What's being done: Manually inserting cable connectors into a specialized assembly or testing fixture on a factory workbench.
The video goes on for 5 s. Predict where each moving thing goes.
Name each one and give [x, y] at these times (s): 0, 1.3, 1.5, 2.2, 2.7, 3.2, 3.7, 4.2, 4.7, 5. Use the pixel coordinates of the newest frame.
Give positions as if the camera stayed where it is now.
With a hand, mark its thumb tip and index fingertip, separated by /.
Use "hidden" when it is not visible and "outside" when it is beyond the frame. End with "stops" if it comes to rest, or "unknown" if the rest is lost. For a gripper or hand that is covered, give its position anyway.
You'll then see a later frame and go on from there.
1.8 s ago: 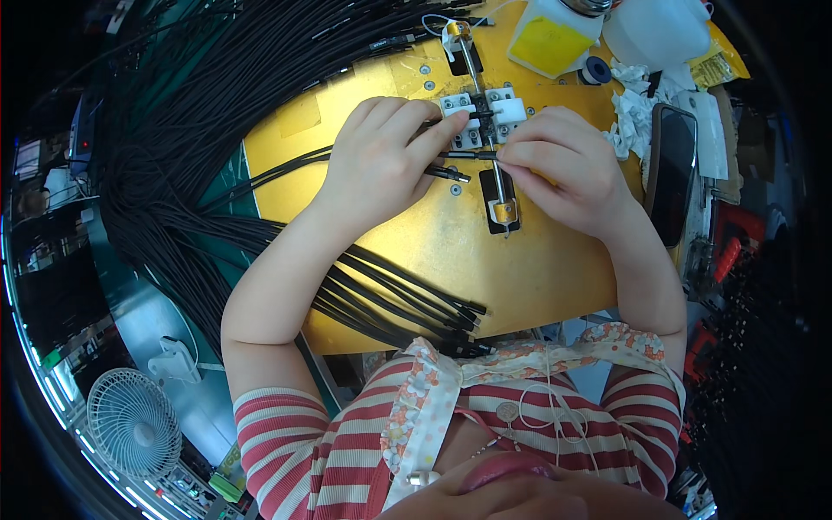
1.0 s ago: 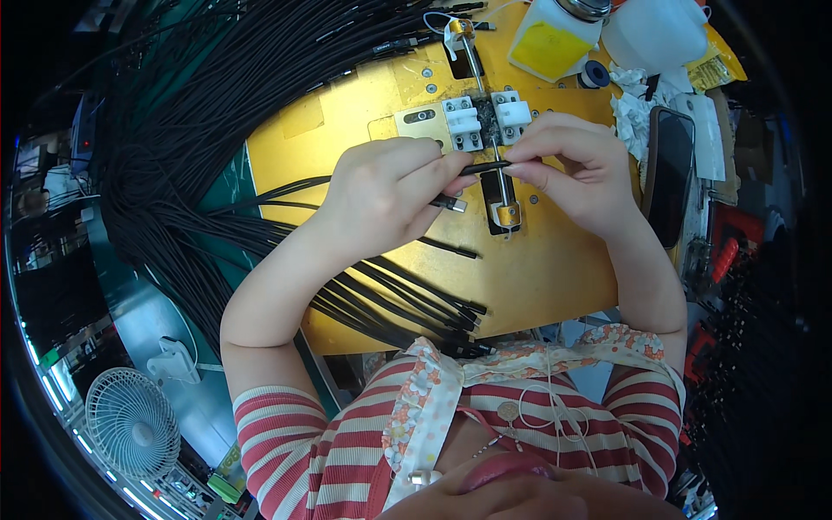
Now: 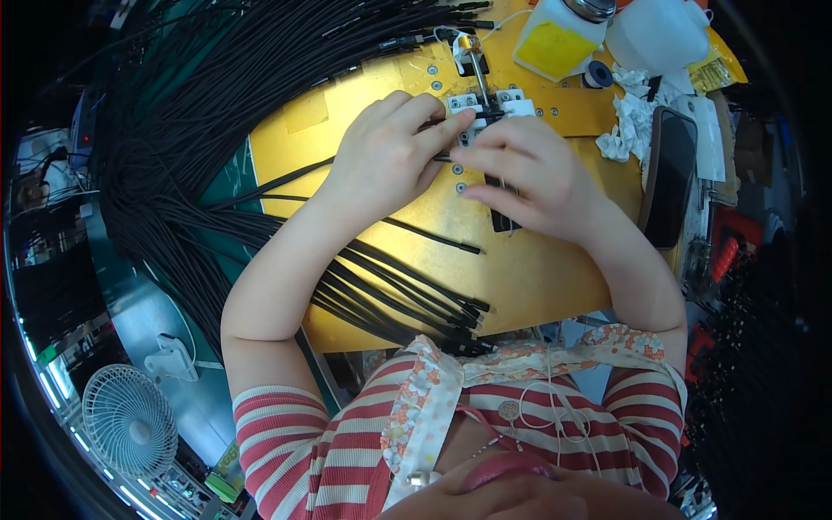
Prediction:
black cable with connector: [484, 114] [468, 243] [468, 243] [468, 243] [468, 243] [468, 243] [468, 243] hidden hidden hidden
black cable with connector: [445, 159] [478, 188] [486, 148] [482, 113] [482, 142] [483, 167] [490, 190] hidden hidden hidden
bunch of black cables: hidden hidden hidden hidden hidden hidden hidden hidden [192, 42] [286, 32]
left hand: [438, 154]/[471, 119] [464, 208]/[461, 188] [459, 166]/[459, 148] [428, 141]/[468, 113] [462, 159]/[465, 135] [451, 180]/[469, 157] [476, 202]/[482, 182] [392, 179]/[390, 158] [203, 45]/[190, 44] [258, 45]/[259, 8]
right hand: [481, 173]/[473, 157] [507, 198]/[503, 180] [522, 153]/[520, 138] [508, 117]/[508, 109] [521, 153]/[521, 144] [513, 171]/[510, 158] [510, 197]/[522, 189] [516, 204]/[519, 191] [510, 191]/[516, 185] [521, 163]/[526, 99]

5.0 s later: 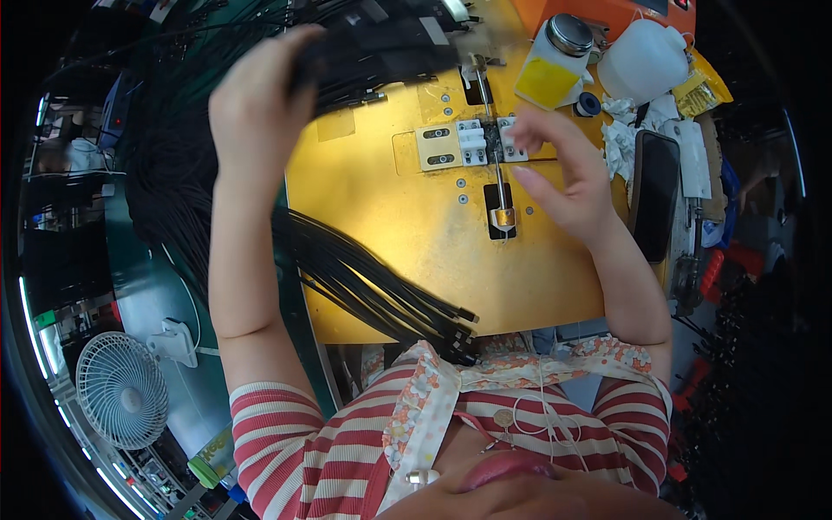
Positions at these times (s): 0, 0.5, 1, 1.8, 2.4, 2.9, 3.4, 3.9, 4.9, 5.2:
bunch of black cables: [331, 55] [442, 184] [445, 201] [452, 194] [449, 192] [448, 192] [448, 196] [446, 182] [443, 183] [431, 212]
left hand: [309, 62]/[313, 33] [441, 163]/[458, 136] [444, 188]/[468, 160] [440, 179]/[465, 159] [440, 177]/[466, 158] [428, 179]/[458, 152] [431, 178]/[471, 143] [442, 166]/[468, 142] [434, 172]/[459, 145] [428, 206]/[464, 175]
right hand: [511, 174]/[514, 121] [484, 234]/[464, 195] [507, 199]/[497, 186] [508, 143]/[508, 134] [516, 157]/[512, 147] [511, 173]/[507, 163] [512, 147]/[512, 143] [508, 147]/[509, 137] [508, 182]/[506, 170] [512, 182]/[509, 172]

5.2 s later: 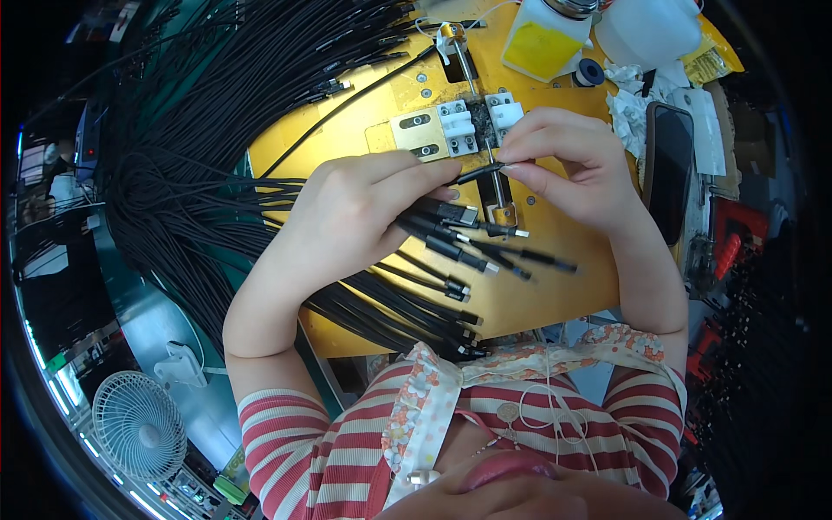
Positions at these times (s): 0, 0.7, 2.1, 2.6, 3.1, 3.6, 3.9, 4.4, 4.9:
bunch of black cables: [419, 216] [432, 174] [408, 210] [431, 174] [428, 176] [429, 173] [411, 189] [431, 173] [430, 177]
left hand: [415, 209]/[452, 169] [428, 155]/[456, 126] [394, 209]/[449, 163] [416, 156]/[453, 126] [423, 169]/[455, 129] [418, 166]/[453, 131] [393, 181]/[446, 139] [391, 166]/[457, 125] [442, 168]/[457, 132]
right hand: [510, 174]/[506, 164] [498, 121]/[500, 114] [504, 160]/[501, 151] [498, 123]/[501, 116] [501, 152]/[491, 135] [506, 156]/[504, 145] [503, 152]/[503, 141] [497, 121]/[498, 116] [507, 135]/[504, 123]

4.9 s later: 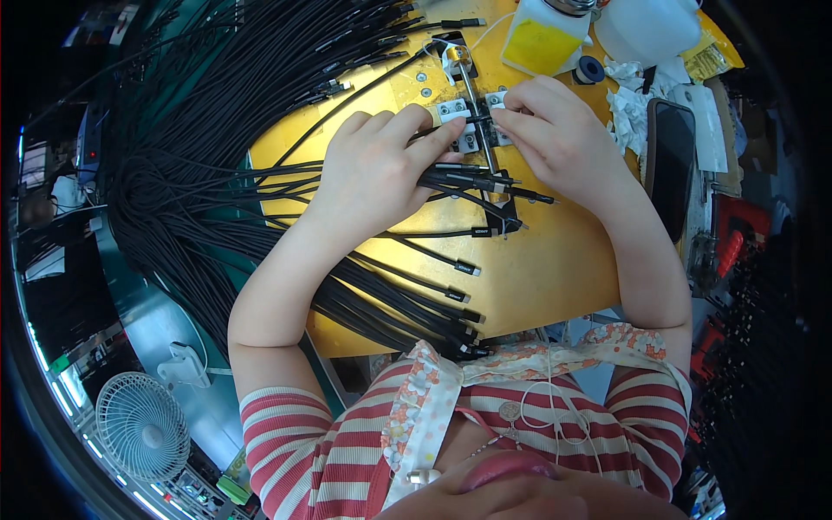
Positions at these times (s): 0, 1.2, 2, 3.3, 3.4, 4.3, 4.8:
bunch of black cables: [432, 175] [441, 169] [436, 170] [445, 159] [445, 160] [437, 174] [421, 193]
left hand: [444, 166]/[459, 130] [424, 157]/[457, 127] [419, 165]/[458, 127] [424, 149]/[457, 121] [422, 150]/[458, 122] [423, 166]/[455, 128] [418, 180]/[463, 128]
right hand: [509, 133]/[505, 121] [503, 118]/[500, 114] [514, 170]/[506, 163] [504, 116]/[504, 113] [503, 118]/[502, 113] [513, 154]/[508, 145] [505, 136]/[504, 127]

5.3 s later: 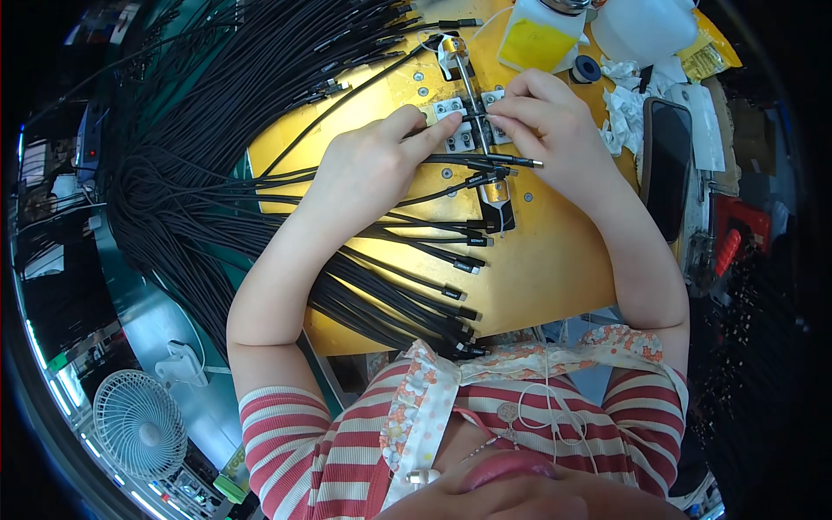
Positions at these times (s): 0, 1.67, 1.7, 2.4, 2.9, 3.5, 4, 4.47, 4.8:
bunch of black cables: [439, 159] [441, 160] [442, 160] [438, 163] [414, 172] [434, 167] [431, 168] [420, 174] [382, 234]
left hand: [412, 152]/[454, 121] [409, 151]/[453, 121] [410, 152]/[453, 121] [411, 161]/[453, 124] [411, 177]/[439, 136] [407, 153]/[457, 121] [405, 158]/[449, 123] [400, 159]/[444, 123] [369, 142]/[387, 110]
right hand: [499, 125]/[498, 112] [499, 122]/[497, 115] [500, 123]/[497, 116] [509, 178]/[496, 166] [506, 152]/[502, 140] [496, 118]/[498, 114] [496, 124]/[501, 118] [501, 141]/[502, 132] [505, 127]/[506, 123]

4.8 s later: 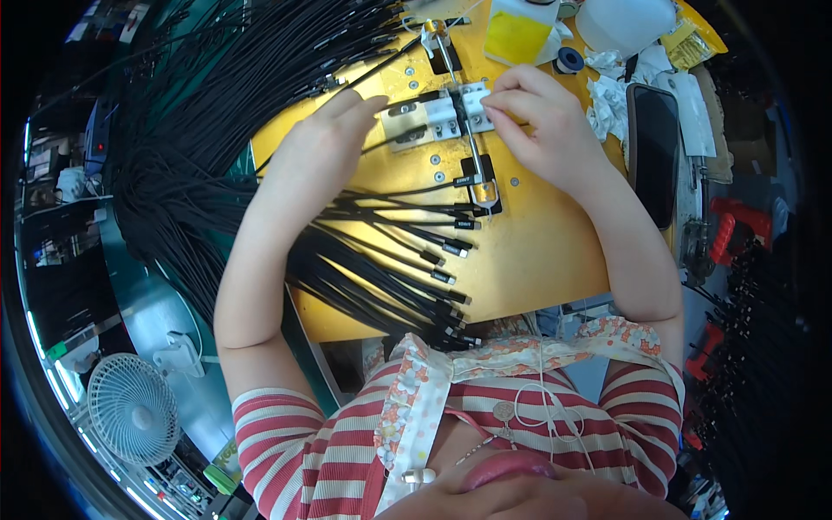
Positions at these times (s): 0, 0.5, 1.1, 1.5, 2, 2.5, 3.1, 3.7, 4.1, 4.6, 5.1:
bunch of black cables: [370, 208] [358, 304] [361, 291] stops
black cable with connector: [348, 87] [348, 87] [288, 92] [438, 127] [418, 113] [414, 112] [413, 108] [367, 247] stops
crumpled white tissue: [602, 118] [602, 118] [602, 118] [602, 118] [602, 118] [602, 118] [595, 122] [477, 105] [487, 90] [518, 91] [594, 84]
bunch of black cables: hidden hidden hidden hidden hidden hidden hidden hidden [292, 75] [259, 56] [437, 177]
left hand: [364, 129]/[382, 100] [371, 271]/[355, 263] [305, 98]/[303, 80] [426, 142]/[437, 108] [398, 135]/[441, 108] [397, 137]/[439, 106] [401, 132]/[434, 106] [343, 198]/[348, 162] [280, 106]/[280, 77] [258, 79]/[248, 62] [412, 156]/[437, 126]
right hand: [492, 114]/[494, 110] [516, 77]/[516, 69] [497, 100]/[495, 89] [488, 135]/[483, 116] [485, 110]/[480, 99] [497, 114]/[491, 105] [605, 110]/[595, 89] [480, 109]/[480, 90] [494, 93]/[496, 85] [552, 77]/[563, 75] [578, 107]/[587, 79]

